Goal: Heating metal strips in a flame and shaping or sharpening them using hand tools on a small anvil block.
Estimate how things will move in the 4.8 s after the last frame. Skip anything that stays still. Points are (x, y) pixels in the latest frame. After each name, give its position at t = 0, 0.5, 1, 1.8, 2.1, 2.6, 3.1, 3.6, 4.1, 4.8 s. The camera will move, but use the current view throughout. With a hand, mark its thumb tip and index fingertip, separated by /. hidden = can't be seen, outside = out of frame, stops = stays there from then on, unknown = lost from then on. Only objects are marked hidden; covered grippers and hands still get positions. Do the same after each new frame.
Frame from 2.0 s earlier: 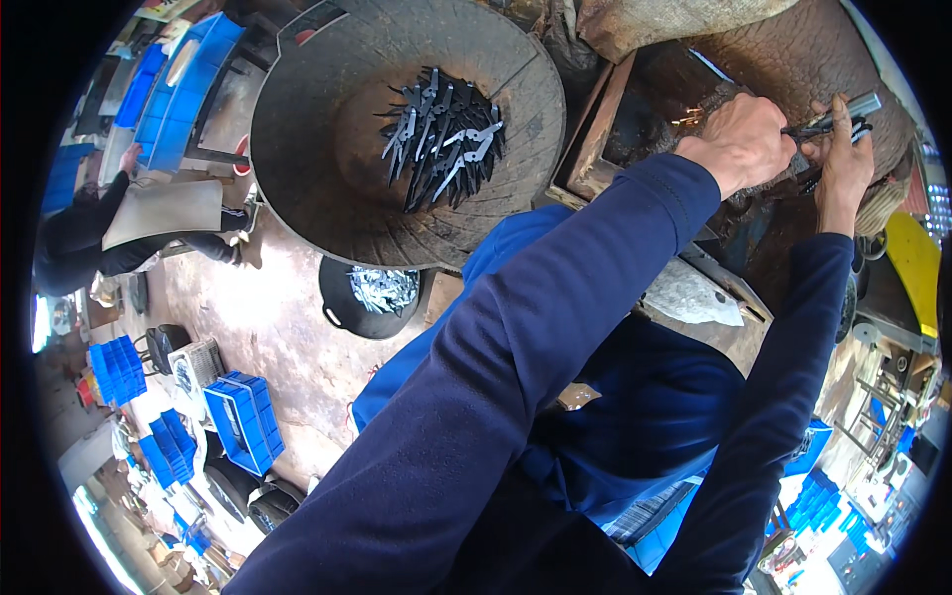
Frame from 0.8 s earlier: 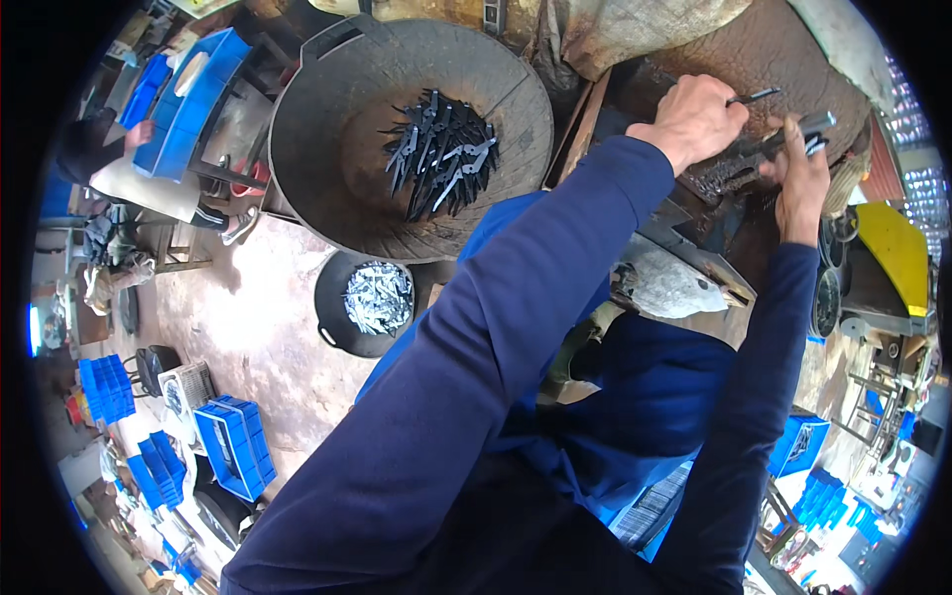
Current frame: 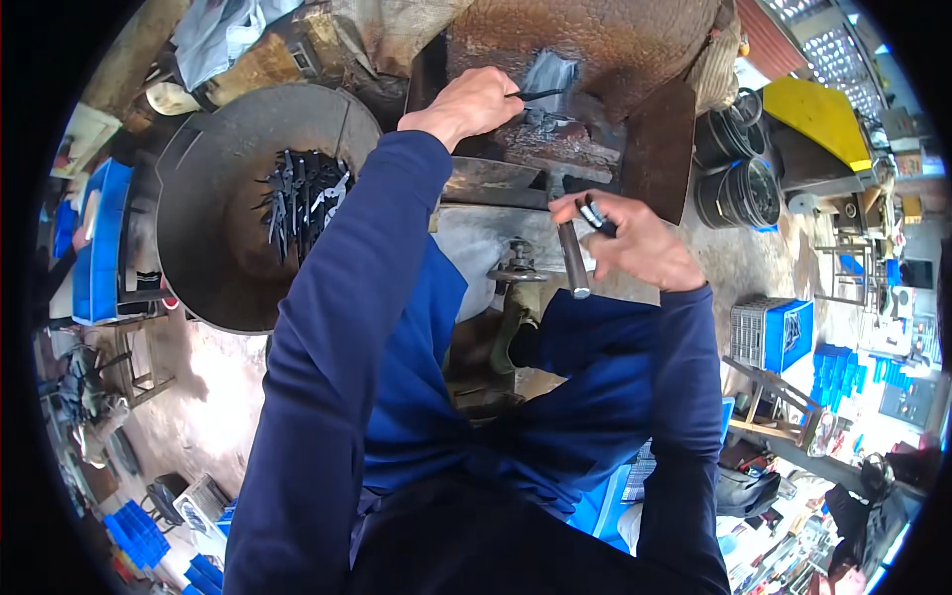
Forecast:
pivoting grinding jig with steel lever handle: (568, 238) (566, 235) (566, 235) (566, 235) (566, 235) (570, 240) (633, 102) (611, 47) (615, 25) (608, 23)
small stack of dark plier halves: (597, 217) (640, 142) (636, 120) (674, 165) (689, 170) (587, 259) (678, 106) (663, 53) (649, 17) (642, 15)
steel plier half: hidden (571, 73) (595, 107) (656, 136) hidden hidden hidden hidden hidden hidden
steel plier half: (533, 94) (547, 61) (551, 56) (539, 111) hidden hidden hidden (490, 39) hidden hidden
left hand: (515, 107)/(506, 108) (543, 76)/(542, 89) (545, 69)/(547, 87) (522, 113)/(527, 108) (535, 110)/(530, 113) (504, 82)/(489, 91) (531, 52)/(519, 51) (542, 62)/(530, 61) (528, 47)/(523, 47) (309, 209)/(306, 207)
right hand: (584, 247)/(562, 221) (623, 110)/(615, 104) (609, 92)/(603, 90) (681, 130)/(661, 122) (678, 145)/(667, 144) (577, 259)/(565, 232) (637, 88)/(631, 68) (631, 13)/(626, 9) (617, 5)/(623, 2) (610, 2)/outside

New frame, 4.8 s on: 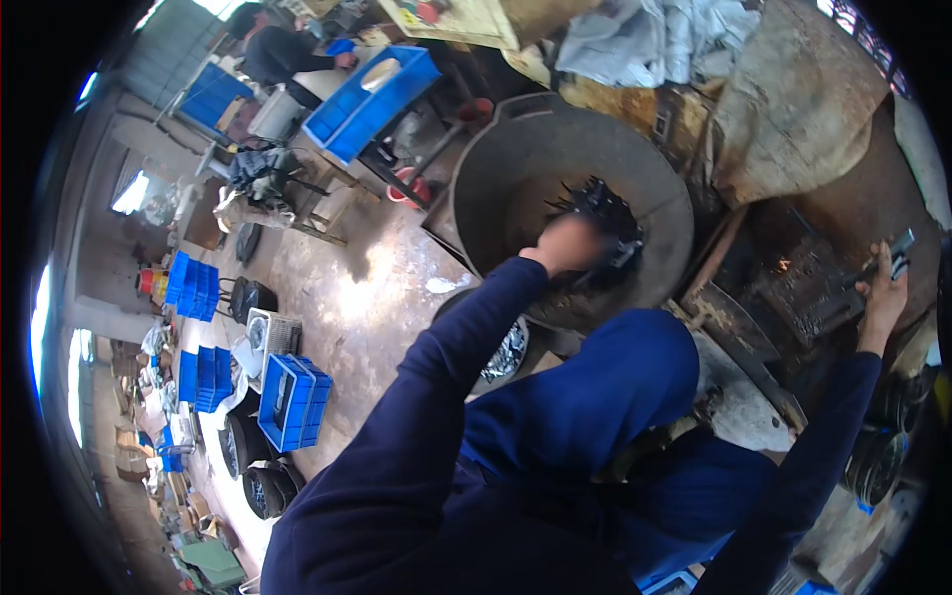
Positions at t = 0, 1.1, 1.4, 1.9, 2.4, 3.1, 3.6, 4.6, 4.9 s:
left hand: (596, 244)/(591, 238) (589, 250)/(582, 236) (589, 256)/(587, 241) (587, 246)/(588, 237) (591, 235)/(594, 241) (581, 240)/(577, 237) (576, 254)/(557, 240) (591, 266)/(598, 267) (600, 274)/(604, 284)

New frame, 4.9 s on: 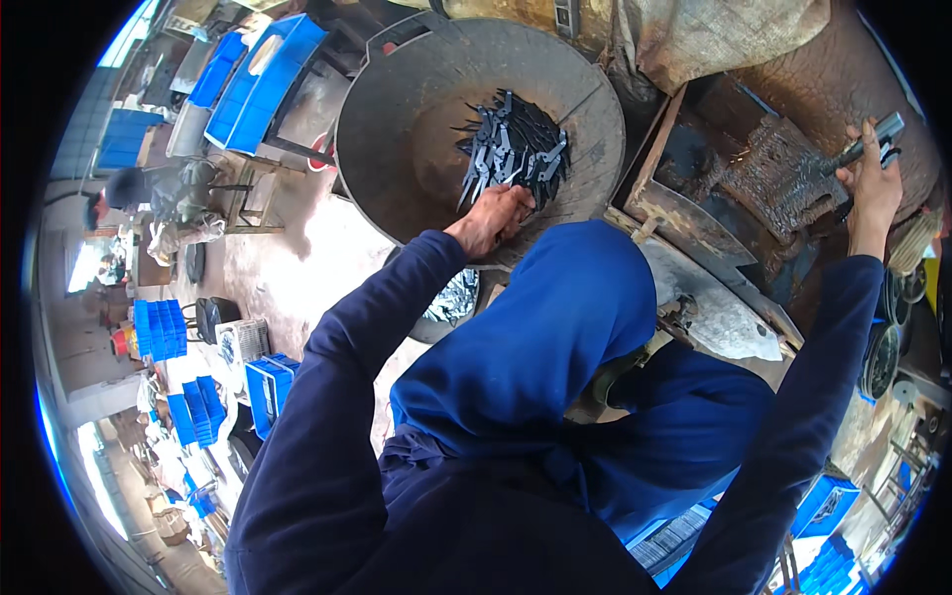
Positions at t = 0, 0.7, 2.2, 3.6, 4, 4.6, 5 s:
pivoting grinding jig with steel lever handle: (855, 149) (869, 140) (843, 258) (753, 343) stops
small stack of dark plier halves: (887, 155) (889, 158) (864, 281) (845, 287) (842, 296) (833, 304) (828, 343)
steel plier half: (759, 101) (759, 98) hidden (834, 234) (825, 257) (825, 265) hidden
steel plier half: (510, 213) (854, 135) (816, 117) (825, 191) (772, 174) (778, 193) (755, 183)
dark plier half: hidden hidden (820, 112) (832, 188) (772, 158) (772, 185) (760, 137)
left hand: (526, 192)/(533, 202) (849, 148)/(838, 163) (807, 138)/(795, 142) (821, 206)/(808, 218) (756, 169)/(746, 181) (765, 181)/(760, 174) (747, 140)/(734, 139)
right hand: (864, 122)/(865, 121) (869, 141)/(866, 140) (824, 257)/(829, 242) (849, 250)/(843, 242) (845, 266)/(834, 259) (845, 269)/(833, 263) (845, 309)/(831, 305)

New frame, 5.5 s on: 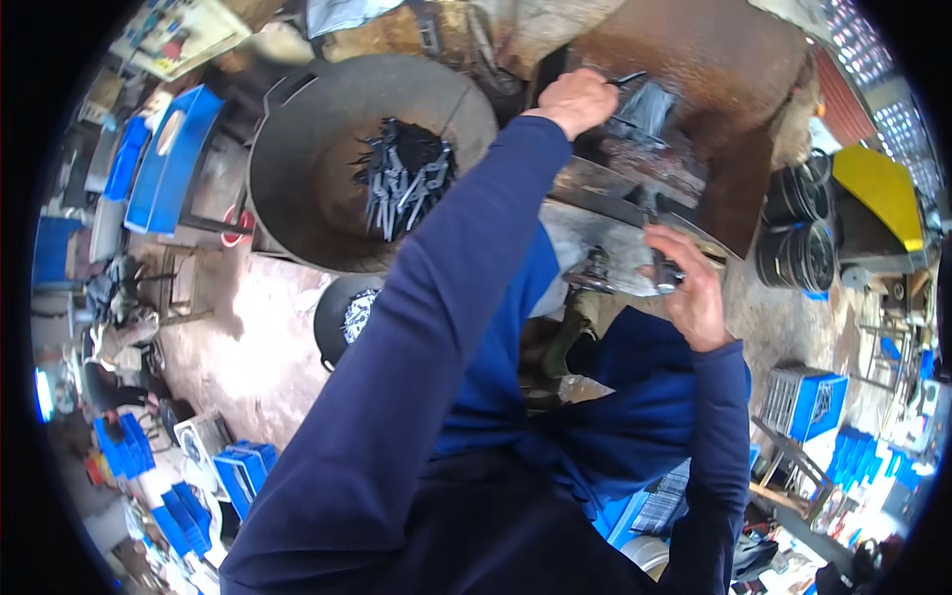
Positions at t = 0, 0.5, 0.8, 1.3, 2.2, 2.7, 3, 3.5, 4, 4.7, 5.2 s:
pivoting grinding jig with steel lever handle: (657, 241) (710, 107) (707, 72) stops
small stack of dark plier halves: (671, 271) (756, 109) (747, 65) (747, 60) (733, 96) (736, 95) (737, 83) stops
steel plier half: (614, 101) (603, 73) (596, 56) (601, 58) (610, 60) stops
dark plier half: (625, 80) (644, 48) (655, 47) hidden hidden hidden hidden hidden hidden hidden hidden
left hand: (610, 87)/(601, 95) (635, 61)/(628, 59) (645, 61)/(640, 72) (607, 33)/(613, 34) (386, 178)/(367, 178) (397, 178)/(378, 176) (417, 189)/(407, 178) (386, 163)/(368, 161) (377, 160)/(373, 161) (424, 210)/(425, 202) (390, 147)/(408, 138)
right hand: (655, 268)/(651, 241) (718, 88)/(721, 84) (716, 45)/(713, 48) stops

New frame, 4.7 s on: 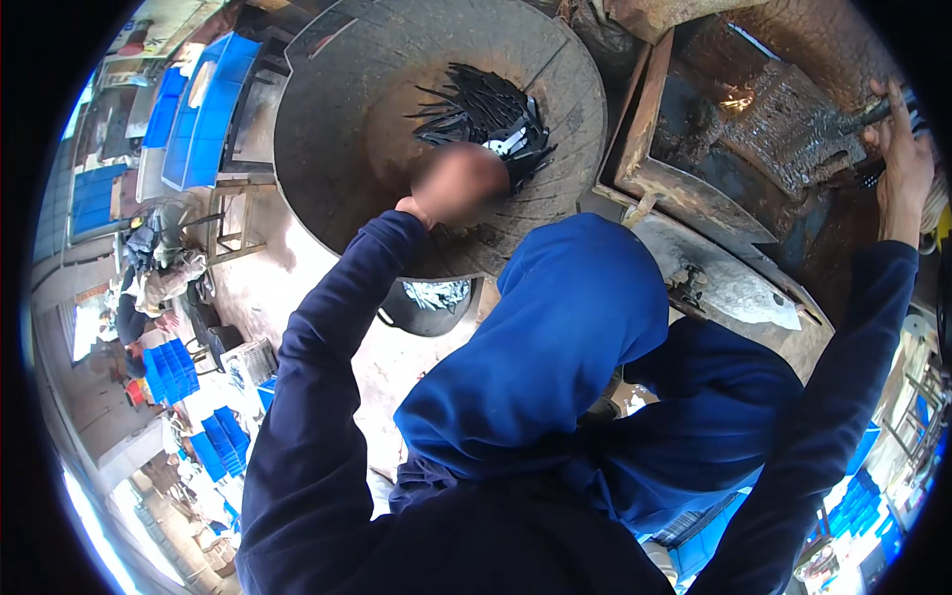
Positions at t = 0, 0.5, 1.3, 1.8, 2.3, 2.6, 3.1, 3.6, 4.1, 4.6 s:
pivoting grinding jig with steel lever handle: (872, 113) (869, 112) hidden (883, 104) (888, 104) (889, 104) (893, 106) hidden (886, 189) (768, 331)
small stack of dark plier halves: (898, 134) (896, 133) hidden hidden hidden hidden hidden hidden (924, 215) (773, 344)
few dark plier halves: hidden (471, 90) (712, 64) (860, 105) (875, 111) (876, 110) (876, 107) (871, 88) (868, 68) (815, 104)
left hand: (499, 181)/(501, 170) (457, 110)/(482, 100) (908, 132)/(894, 127) (852, 113)/(840, 115) (861, 128)/(851, 140) (863, 128)/(853, 140) (863, 123)/(853, 131) (862, 115)/(853, 123) (864, 100)/(850, 108) (804, 124)/(776, 112)

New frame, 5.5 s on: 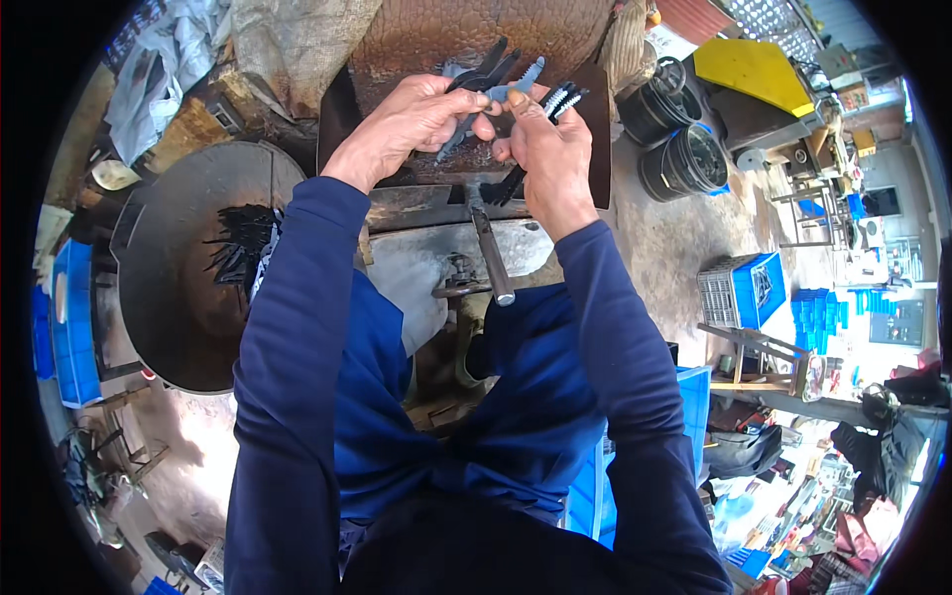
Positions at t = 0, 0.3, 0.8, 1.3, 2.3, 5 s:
pivoting grinding jig with steel lever handle: (488, 247) (488, 247) (488, 247) (488, 247) (496, 122) hidden
small stack of dark plier halves: (541, 128) (555, 131) (568, 155) (582, 164) (583, 142) hidden
steel plier half: (491, 104) (507, 114) (539, 120) hidden hidden hidden
few dark plier halves: (479, 74) (443, 79) (448, 117) (437, 97) hidden hidden
left hand: (488, 93)/(487, 110) (434, 87)/(440, 109) (430, 126)/(431, 129) (423, 104)/(415, 108) (444, 60)/(436, 63) (484, 62)/(484, 64)
right hand: (516, 94)/(510, 91) (531, 106)/(524, 107) (576, 106)/(563, 107) (581, 116)/(569, 121) (535, 136)/(527, 110) unknown

